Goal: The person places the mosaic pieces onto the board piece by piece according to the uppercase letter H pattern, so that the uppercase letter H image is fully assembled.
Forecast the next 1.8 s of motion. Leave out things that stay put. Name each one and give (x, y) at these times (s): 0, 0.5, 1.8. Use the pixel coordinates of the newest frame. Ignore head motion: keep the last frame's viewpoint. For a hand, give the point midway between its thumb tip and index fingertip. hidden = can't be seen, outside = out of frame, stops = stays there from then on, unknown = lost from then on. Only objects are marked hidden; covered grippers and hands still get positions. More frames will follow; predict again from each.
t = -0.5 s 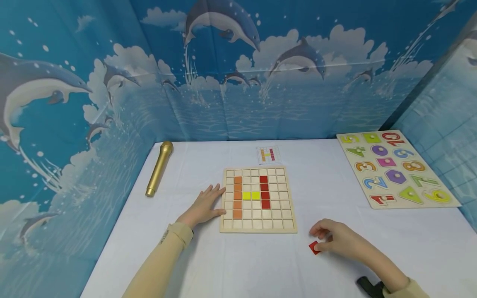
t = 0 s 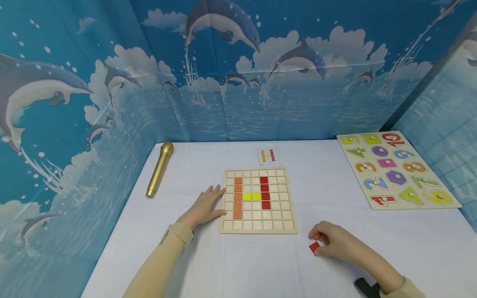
red square mosaic tile: (315, 248) (316, 247) (268, 211)
right hand: (319, 247) (320, 249) (275, 212)

